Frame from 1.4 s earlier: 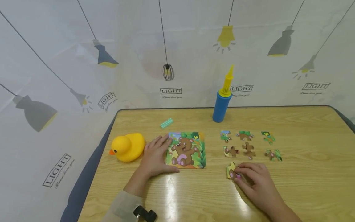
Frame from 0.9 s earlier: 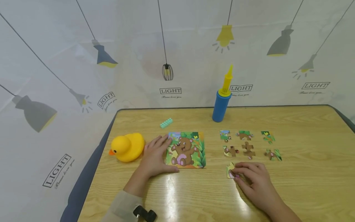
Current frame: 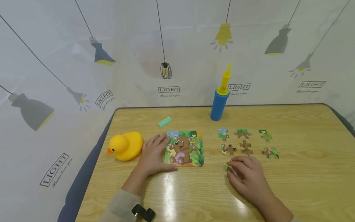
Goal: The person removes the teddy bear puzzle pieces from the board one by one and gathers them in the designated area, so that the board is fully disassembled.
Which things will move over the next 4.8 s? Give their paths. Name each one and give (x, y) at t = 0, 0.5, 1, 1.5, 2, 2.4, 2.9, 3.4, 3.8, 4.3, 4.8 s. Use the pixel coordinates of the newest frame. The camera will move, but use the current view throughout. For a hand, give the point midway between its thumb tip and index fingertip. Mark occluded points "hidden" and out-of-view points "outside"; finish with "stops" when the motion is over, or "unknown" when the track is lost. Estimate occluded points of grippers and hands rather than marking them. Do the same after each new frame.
right hand: (226, 166) (204, 163) (187, 155) (185, 154) (184, 156) (184, 156) (184, 156) (185, 157) (184, 157) (183, 157) (188, 162)

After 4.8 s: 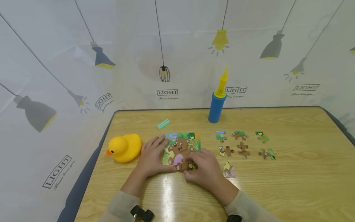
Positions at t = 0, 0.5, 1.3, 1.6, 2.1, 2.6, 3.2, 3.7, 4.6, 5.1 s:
brown puzzle piece with pink bear belly: (183, 162) (200, 175) (246, 174) stops
right hand: (186, 163) (203, 172) (246, 172) (248, 173) (248, 171) (247, 165) (230, 160) (204, 160) (189, 155) (190, 155)

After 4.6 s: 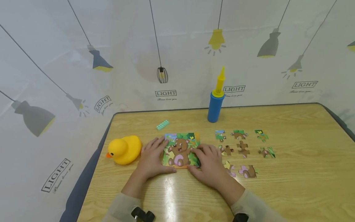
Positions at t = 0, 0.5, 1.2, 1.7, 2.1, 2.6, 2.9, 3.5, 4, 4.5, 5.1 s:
green leafy corner puzzle piece: (195, 160) (195, 160) (195, 159) (195, 159) (195, 159) (195, 160) (195, 162) (210, 166) (231, 164) (257, 166) (272, 171)
right hand: (189, 155) (189, 156) (190, 156) (190, 155) (190, 156) (191, 156) (193, 162) (207, 165) (227, 164) (251, 165) (266, 170)

